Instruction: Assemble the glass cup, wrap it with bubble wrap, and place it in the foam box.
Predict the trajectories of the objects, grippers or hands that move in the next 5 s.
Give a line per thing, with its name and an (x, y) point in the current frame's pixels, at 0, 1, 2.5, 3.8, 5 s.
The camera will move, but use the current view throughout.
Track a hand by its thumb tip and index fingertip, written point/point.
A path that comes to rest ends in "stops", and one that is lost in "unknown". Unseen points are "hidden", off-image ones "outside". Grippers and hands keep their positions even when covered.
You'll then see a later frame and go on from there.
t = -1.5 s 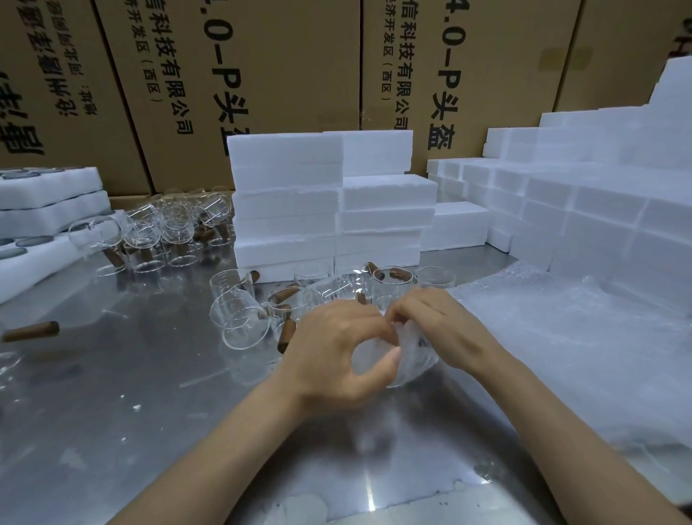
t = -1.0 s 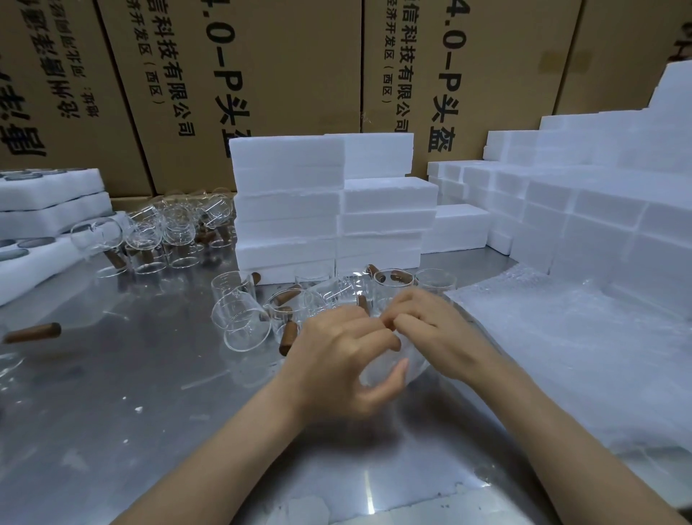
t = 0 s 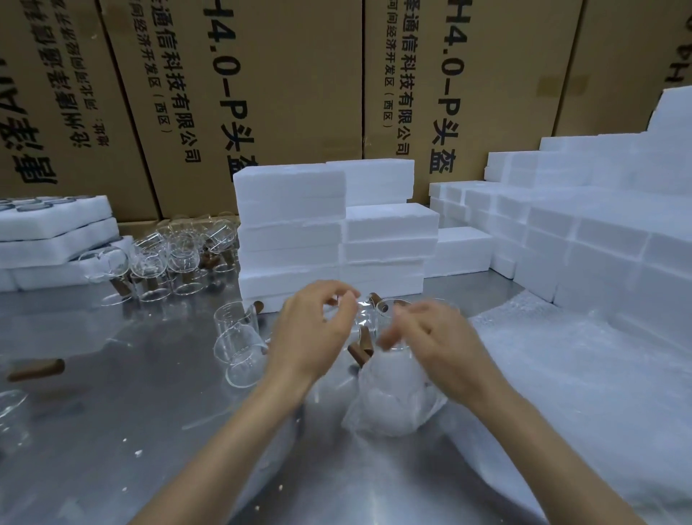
bubble-wrapped glass cup: (394, 394) (394, 394) (394, 394) (394, 394) (365, 369)
white foam box lid: (391, 220) (391, 220) (360, 274) (330, 251) (344, 267)
white foam box base: (390, 249) (390, 249) (363, 318) (362, 327) (376, 398)
left hand: (351, 289)/(364, 294) (364, 271)/(360, 257) (309, 347)/(293, 276) (309, 296)/(275, 281) (310, 313)/(287, 291)
right hand: (391, 303)/(374, 346) (435, 249)/(438, 247) (423, 317)/(427, 289) (432, 343)/(447, 381) (398, 326)/(409, 354)

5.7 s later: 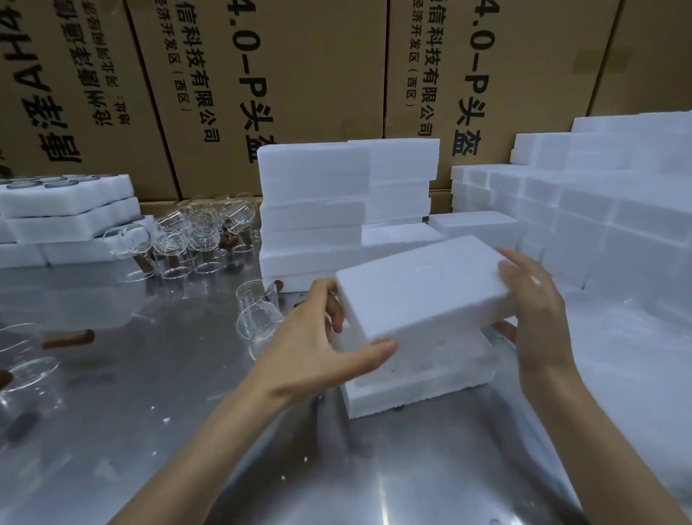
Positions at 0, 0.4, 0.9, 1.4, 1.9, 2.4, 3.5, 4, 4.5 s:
white foam box lid: (424, 289) (419, 314) (412, 333) (420, 330) (439, 319) (447, 282) (503, 171) (482, 183) (478, 189)
white foam box base: (417, 379) (417, 379) (420, 389) (425, 388) (440, 376) (442, 345) (496, 203) (478, 212) (476, 214)
left hand: (390, 347)/(356, 290) (383, 376)/(348, 311) (373, 394)/(350, 312) (368, 393)/(355, 308) (394, 391)/(365, 276) (387, 288)/(403, 286) (377, 239)/(391, 205) (351, 238)/(352, 214) (351, 236)/(357, 211)
right hand: (503, 261)/(487, 247) (495, 300)/(476, 279) (482, 310)/(469, 299) (469, 307)/(452, 309) (491, 304)/(464, 301) (509, 267)/(480, 265) (510, 160)/(507, 183) (494, 171)/(495, 191) (498, 174)/(494, 202)

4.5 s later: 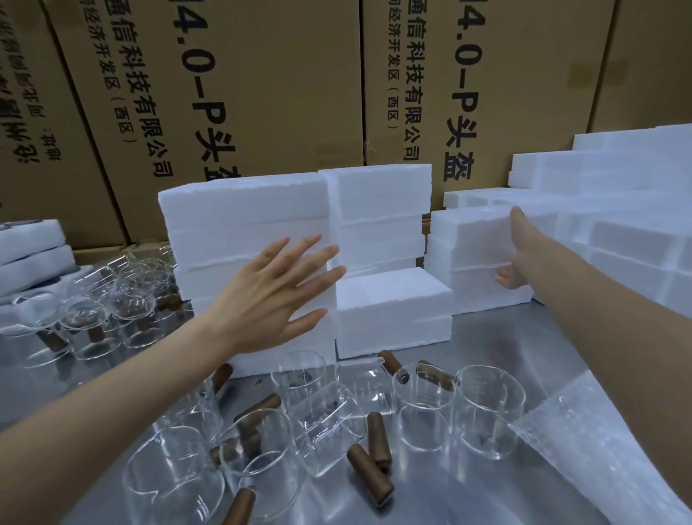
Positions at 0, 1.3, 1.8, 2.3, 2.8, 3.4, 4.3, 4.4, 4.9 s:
white foam box lid: (487, 225) (509, 243) stops
white foam box base: (483, 254) (510, 276) stops
glass cup with wooden handle: (488, 410) (509, 400) outside outside (366, 475) (357, 515) (397, 483) (386, 492) outside
left hand: (321, 302)/(329, 263) outside outside/(365, 482) outside/(403, 490) outside/(355, 421) (382, 497)/(335, 479) outside/(373, 457) outside/(365, 465) (386, 499)/(344, 484)
right hand: (510, 204)/(505, 239) (473, 391)/(534, 366) outside/(361, 484) (415, 428)/(448, 486) (421, 427)/(445, 469) (404, 448)/(444, 498) (445, 445)/(467, 484) (441, 450)/(465, 488) (406, 463)/(444, 519)

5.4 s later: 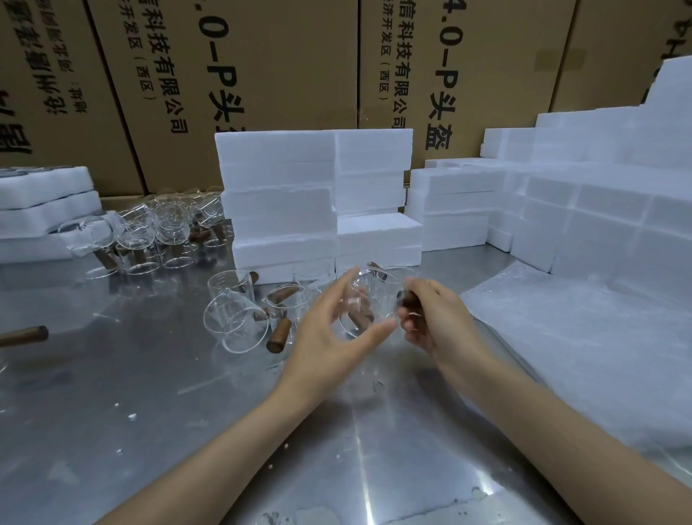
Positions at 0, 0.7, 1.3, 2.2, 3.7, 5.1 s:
glass cup with wooden handle: (372, 303) (367, 296) (361, 299) (367, 304) (357, 313) (372, 293)
left hand: (401, 320)/(364, 263) (342, 266)/(358, 244) (405, 317)/(363, 257) (349, 274)/(362, 262) (383, 322)/(377, 284) (378, 316)/(358, 242)
right hand: (402, 281)/(403, 296) (394, 280)/(390, 320) (393, 290)/(403, 331) (387, 295)/(394, 331) (386, 317)/(408, 336) (372, 294)/(372, 276)

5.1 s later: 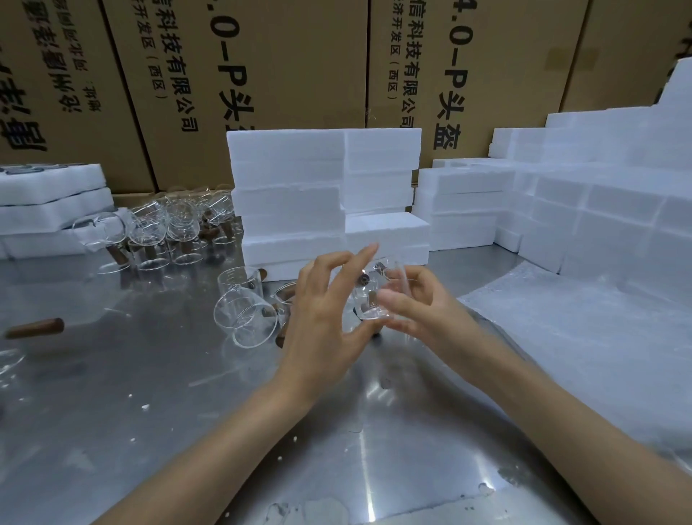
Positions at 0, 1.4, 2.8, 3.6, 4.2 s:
glass cup with wooden handle: (381, 290) (372, 272) (402, 340) (417, 336) (414, 352)
bubble wrap bag: hidden hidden (579, 345) (587, 328) (440, 214)
left hand: (386, 314)/(367, 240) (379, 298)/(353, 244) (399, 357)/(390, 314) (413, 365)/(396, 304) (433, 366)/(404, 335)
right hand: (381, 291)/(381, 274) (395, 269)/(373, 265) (423, 302)/(417, 300) (491, 313)/(493, 291) (425, 262)/(403, 251)

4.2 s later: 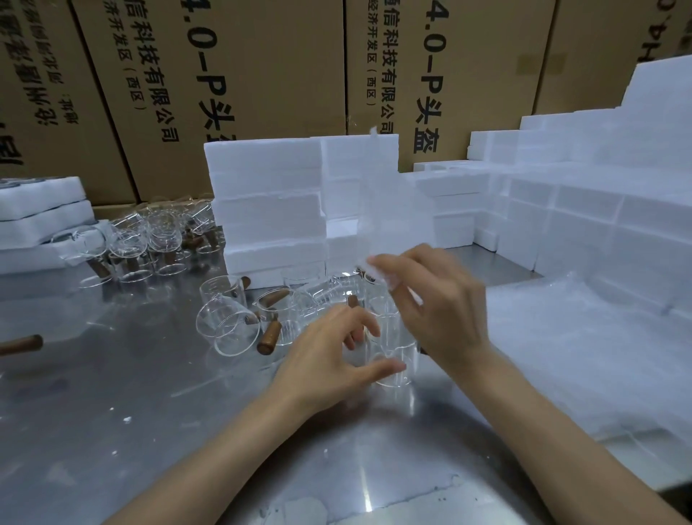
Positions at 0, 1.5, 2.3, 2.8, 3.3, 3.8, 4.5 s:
glass cup with wooden handle: (390, 353) (391, 354) (391, 354) (393, 351) (367, 296) (359, 299) (342, 304)
bubble wrap bag: (398, 222) (390, 273) (332, 209) (335, 270) (322, 285) (334, 282) (298, 283)
left hand: (408, 365)/(381, 337) (347, 285)/(316, 234) (294, 272)/(312, 247) (321, 289)/(321, 288) (326, 290)/(322, 286) (316, 272)/(317, 270) (338, 272)/(342, 270)
right hand: (397, 266)/(376, 256) (422, 252)/(434, 265) (380, 263)/(379, 295) (398, 299)/(438, 346) (400, 258)/(413, 286) (387, 266)/(399, 290) (371, 277)/(374, 278)

